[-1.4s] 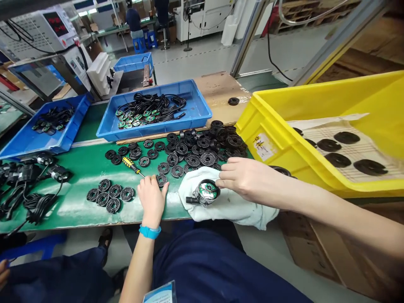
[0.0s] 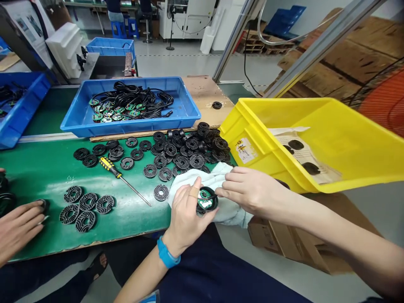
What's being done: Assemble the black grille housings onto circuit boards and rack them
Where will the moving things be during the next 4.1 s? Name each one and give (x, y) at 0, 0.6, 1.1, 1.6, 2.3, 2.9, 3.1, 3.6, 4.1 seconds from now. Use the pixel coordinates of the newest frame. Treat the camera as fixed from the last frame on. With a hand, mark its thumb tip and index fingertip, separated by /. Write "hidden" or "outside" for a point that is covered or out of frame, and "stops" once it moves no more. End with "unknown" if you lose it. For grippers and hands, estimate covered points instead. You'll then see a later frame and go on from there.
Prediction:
round black grille cover: (161, 193) (161, 193) (168, 191) (259, 199) (259, 197) (252, 197) (240, 197) (245, 192) (238, 192)
left hand: (214, 204)/(202, 177) (174, 197)/(162, 182) (165, 194)/(154, 185) (211, 207)/(211, 185) (216, 209)/(214, 185) (223, 213)/(212, 184) (221, 212)/(210, 184) (212, 207)/(211, 185) (213, 205)/(209, 185)
right hand: (221, 193)/(220, 196) (224, 191)/(222, 196) (222, 189)/(218, 195) (218, 188)/(218, 194) (220, 186)/(219, 192) (221, 185)/(220, 192) (220, 186)/(220, 192) (217, 184)/(219, 191) unknown

